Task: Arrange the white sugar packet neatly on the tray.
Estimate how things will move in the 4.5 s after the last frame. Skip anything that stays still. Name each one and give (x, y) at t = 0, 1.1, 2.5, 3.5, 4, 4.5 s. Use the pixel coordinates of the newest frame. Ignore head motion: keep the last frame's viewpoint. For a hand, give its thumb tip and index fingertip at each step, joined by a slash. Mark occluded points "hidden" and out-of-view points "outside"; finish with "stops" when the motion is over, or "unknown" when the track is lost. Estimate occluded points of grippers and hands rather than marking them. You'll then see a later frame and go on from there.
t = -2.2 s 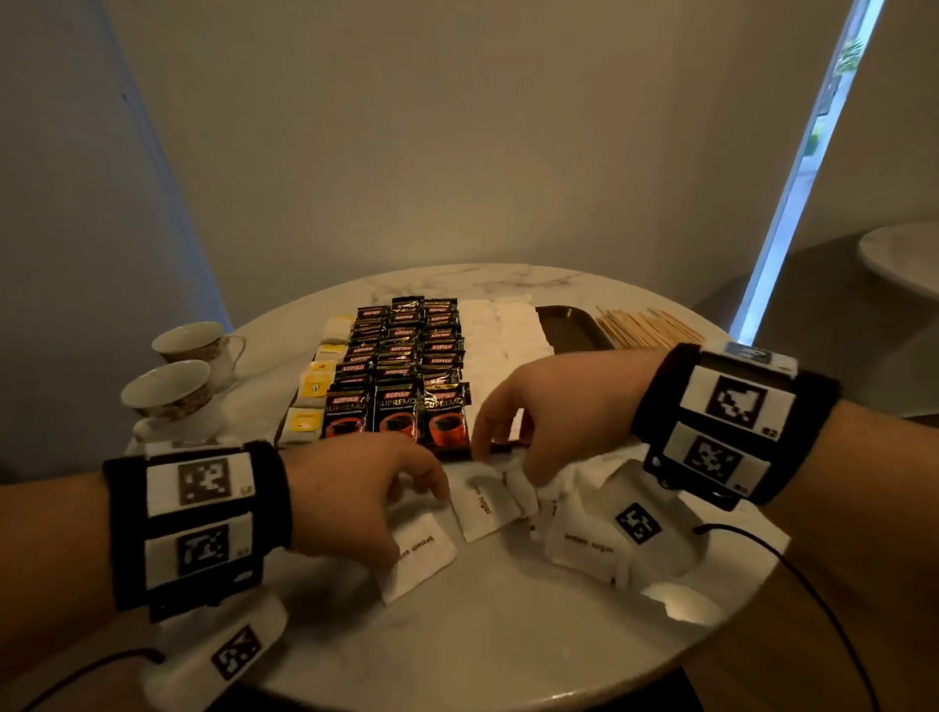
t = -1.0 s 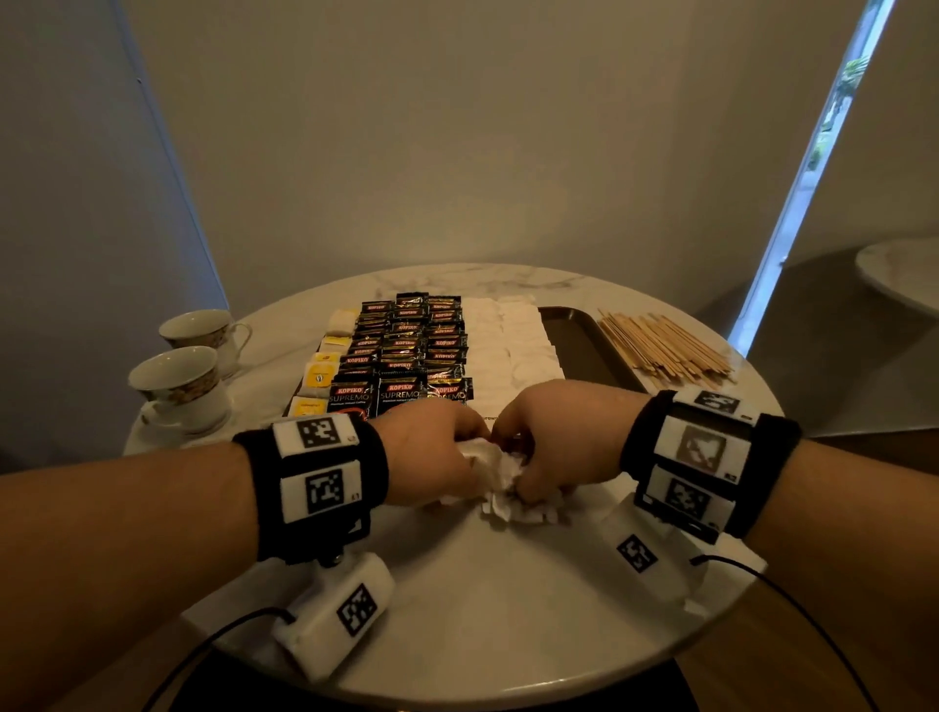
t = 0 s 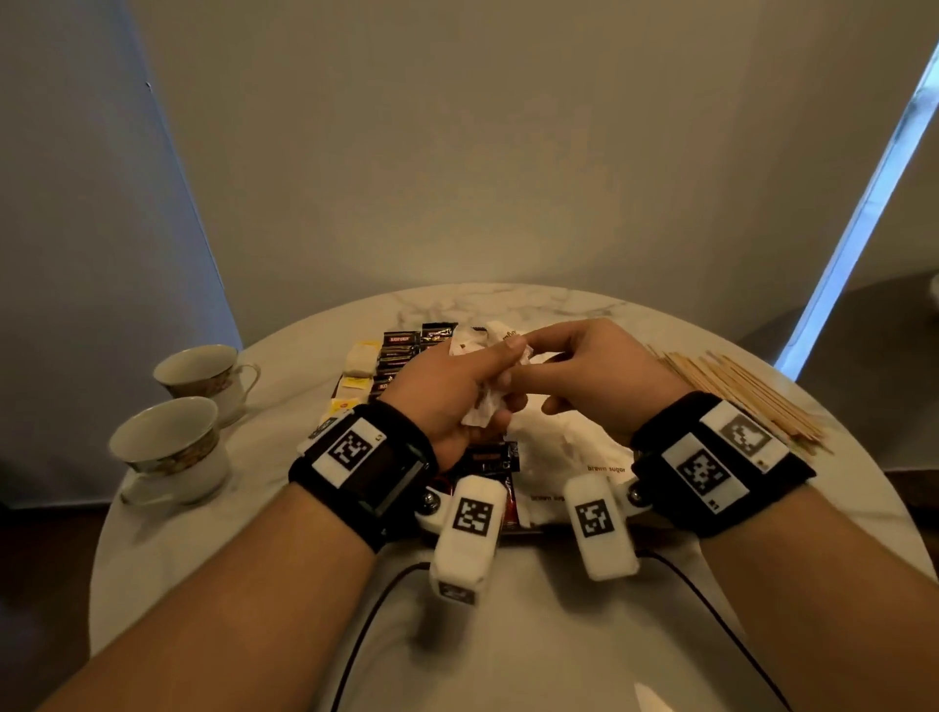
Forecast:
bunch of white sugar packets: (484, 370) (451, 365) (446, 363) (455, 369) (480, 395) (470, 379)
white sugar packet: hidden (515, 354) (517, 381) (613, 478) (608, 484) (608, 484)
left hand: (520, 340)/(522, 352) (497, 384)/(480, 373) (499, 371)/(485, 363) (491, 368)/(479, 366) (514, 397)/(503, 388) (532, 408)/(509, 382)
right hand: (501, 373)/(495, 356) (537, 349)/(529, 343) (538, 377)/(533, 372) (604, 440)/(592, 433) (569, 414)/(565, 431) (562, 386)/(544, 396)

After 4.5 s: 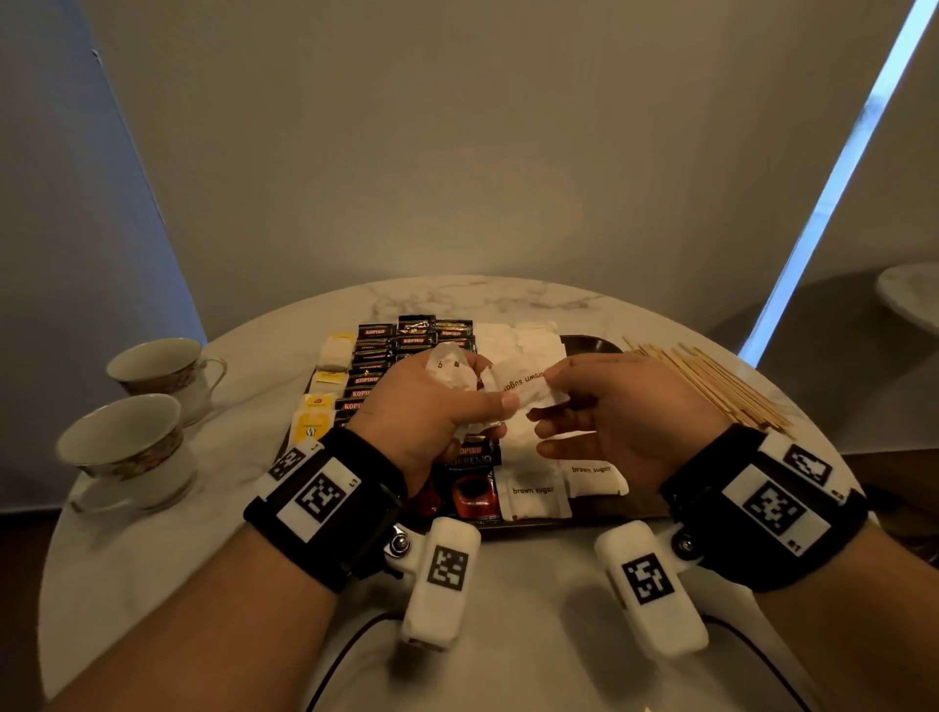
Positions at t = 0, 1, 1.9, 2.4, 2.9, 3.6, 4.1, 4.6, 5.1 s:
bunch of white sugar packets: (452, 371) (461, 377) (452, 381) (450, 382) (444, 382) (430, 380) (424, 382) (424, 364) (420, 354)
white sugar packet: (528, 385) (546, 396) (594, 488) (605, 496) (594, 486) stops
white sugar packet: hidden hidden hidden hidden hidden hidden hidden (462, 373) (494, 377)
left hand: (516, 400)/(492, 374) (517, 371)/(503, 372) (491, 377)/(487, 379) (490, 377)/(488, 380) (480, 375)/(483, 374) (436, 336)/(446, 360) (433, 394)/(438, 361) (437, 372)/(436, 338) (485, 371)/(448, 359)
right hand: (545, 377)/(526, 388) (514, 360)/(508, 358) (602, 468)/(594, 470) (584, 449)/(568, 458) (622, 361)/(601, 373) (605, 325)/(584, 356) (555, 291)/(543, 304) (469, 378)/(465, 353) (491, 360)/(484, 334)

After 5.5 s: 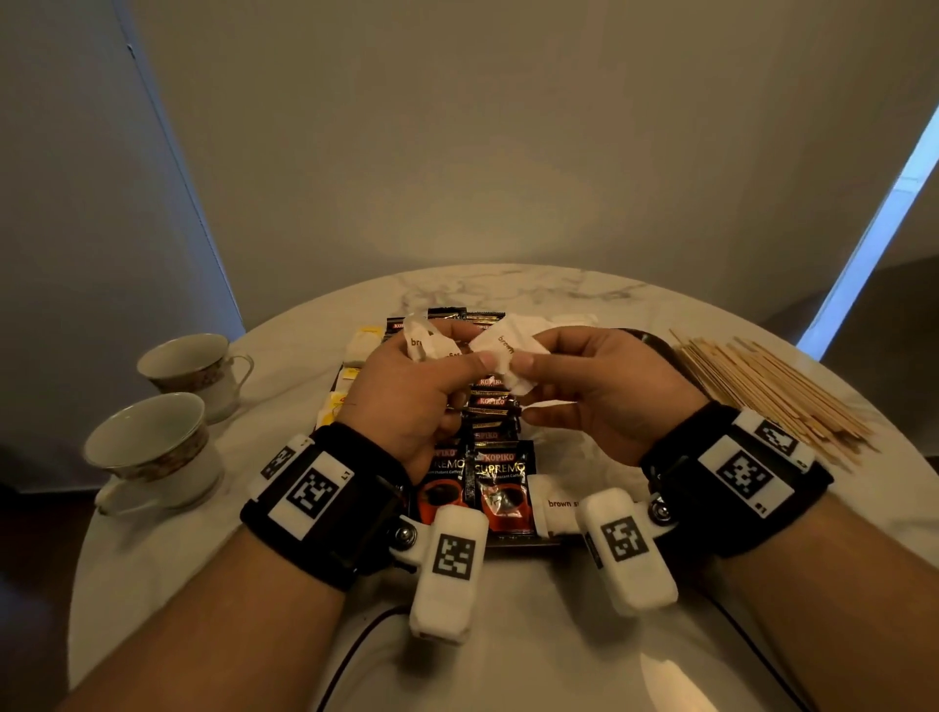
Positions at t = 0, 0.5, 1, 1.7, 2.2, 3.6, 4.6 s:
bunch of white sugar packets: (430, 344) (434, 348) (460, 361) (438, 348) (446, 351) (487, 404) (443, 347)
white sugar packet: (509, 351) (507, 361) (534, 381) (562, 451) (563, 468) (559, 454) (559, 454)
left hand: (489, 360)/(476, 339) (489, 346)/(477, 349) (512, 365)/(500, 368) (483, 352)/(476, 356) (478, 360)/(478, 363) (500, 314)/(540, 385) (498, 357)/(483, 358)
right hand: (516, 362)/(507, 357) (519, 354)/(513, 346) (533, 361)/(526, 354) (561, 419)/(553, 426) (535, 416)/(523, 428) (511, 372)/(500, 361) (541, 332)/(538, 346)

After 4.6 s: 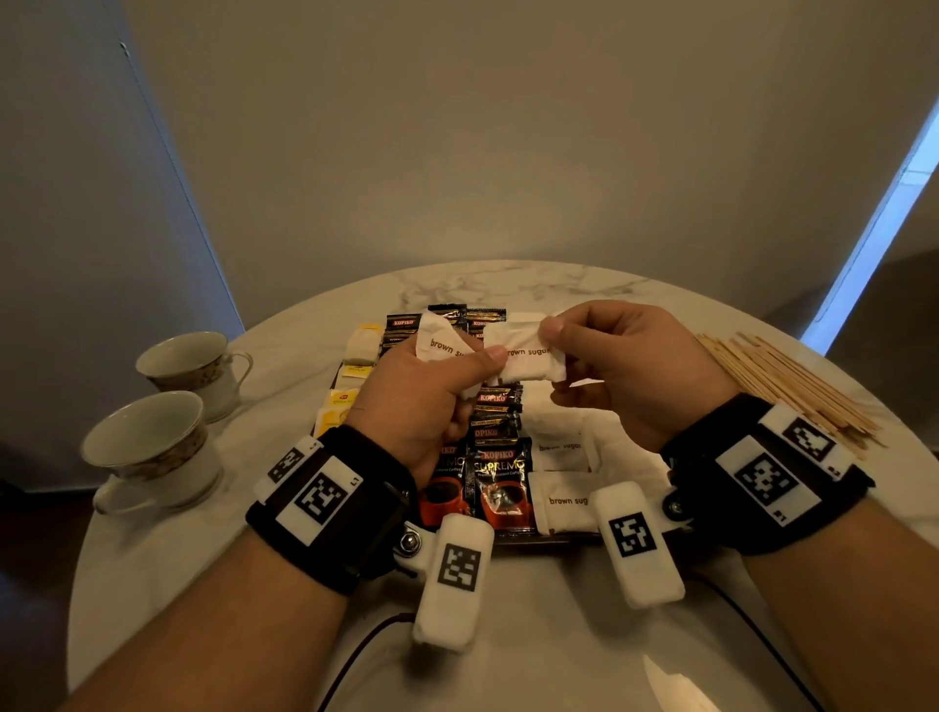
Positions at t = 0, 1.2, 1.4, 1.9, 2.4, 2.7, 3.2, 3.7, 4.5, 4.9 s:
bunch of white sugar packets: (442, 344) (441, 349) (448, 350) (481, 367) (479, 365) (470, 354) (475, 360) (446, 343) (445, 342) (451, 348)
white sugar packet: (525, 351) (628, 443) (620, 449) stops
white sugar packet: hidden hidden hidden hidden (517, 343) (534, 382) (528, 354) (547, 403) (543, 409) (544, 421)
left hand: (498, 353)/(483, 354) (481, 341)/(487, 355) (486, 350)/(491, 362) (490, 393)/(502, 387) (510, 366)/(513, 371) (515, 351)/(507, 372) (498, 353)/(503, 358) (471, 339)/(476, 350) (468, 337)/(471, 346) (468, 348)/(472, 351)
right hand: (541, 327)/(538, 342) (649, 435)/(643, 422) (653, 389)/(639, 375) (536, 342)/(526, 351) (529, 331)/(528, 335) (524, 338)/(516, 349) (552, 344)/(544, 336) (576, 389)/(563, 388) (571, 391)/(552, 398) (544, 380)/(532, 385)

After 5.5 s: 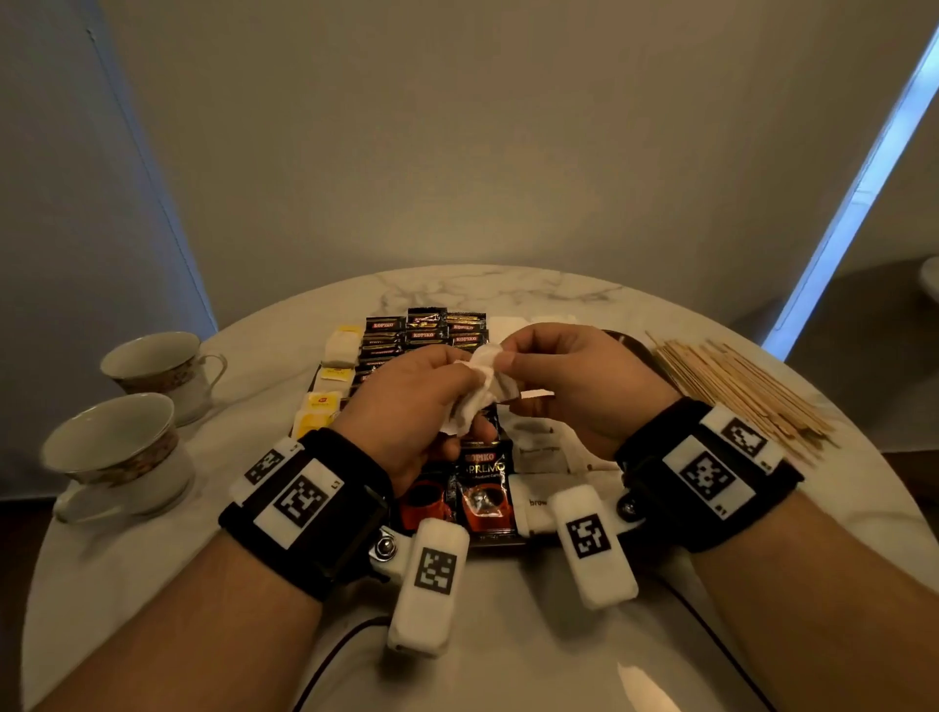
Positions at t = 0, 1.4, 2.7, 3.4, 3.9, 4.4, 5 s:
white sugar packet: (491, 373) (499, 371) (586, 411) stops
white sugar packet: hidden hidden (435, 367) (462, 368) (497, 356) (507, 356) (497, 352)
left hand: (473, 376)/(486, 373) (472, 343)/(473, 350) (450, 377)/(451, 342) (468, 339)/(472, 342) (481, 374)/(480, 360) (487, 379)/(498, 344) (482, 379)/(487, 322)
right hand: (499, 362)/(496, 366) (514, 344)/(499, 358) (621, 386)/(620, 379) (471, 374)/(478, 377) (510, 326)/(514, 345) (543, 322)/(529, 314) (523, 360)/(512, 337)

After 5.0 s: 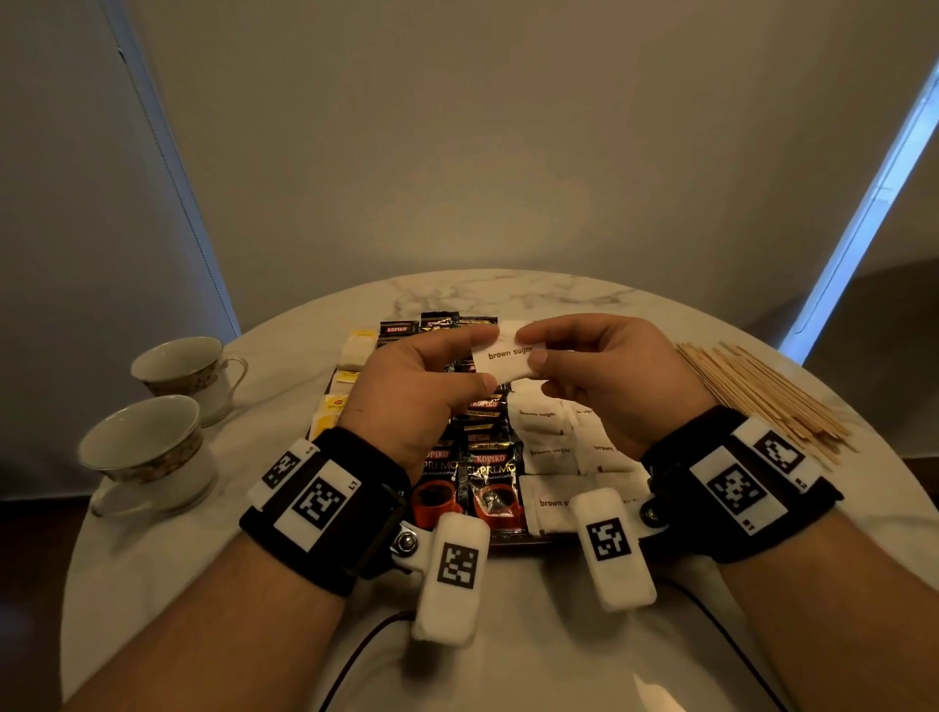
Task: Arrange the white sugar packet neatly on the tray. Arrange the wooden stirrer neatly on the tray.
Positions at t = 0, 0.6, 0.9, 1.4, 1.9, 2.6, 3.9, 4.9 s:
white sugar packet: (506, 355) (555, 457) (560, 509) (564, 529) (595, 505) stops
brown tray with packets: (505, 423) (505, 423) (505, 423) (505, 423) (505, 423) (505, 423) (507, 383) (459, 324)
bunch of wooden stirrers: (761, 392) (761, 392) (761, 392) (761, 392) (761, 392) (761, 392) (741, 393) (655, 463)
left hand: (493, 381)/(497, 326) (475, 379)/(483, 352) (516, 406)/(529, 378) (521, 536)/(562, 511) (513, 534)/(571, 509) (516, 531)/(542, 521) (508, 478)/(498, 469) (434, 379)/(430, 355)
right hand: (533, 363)/(522, 341) (586, 451)/(579, 421) (588, 495)/(582, 472) (562, 477)/(555, 491) (662, 385)/(636, 396) (645, 323)/(619, 356) (696, 311)/(694, 309) (641, 488)/(623, 414)

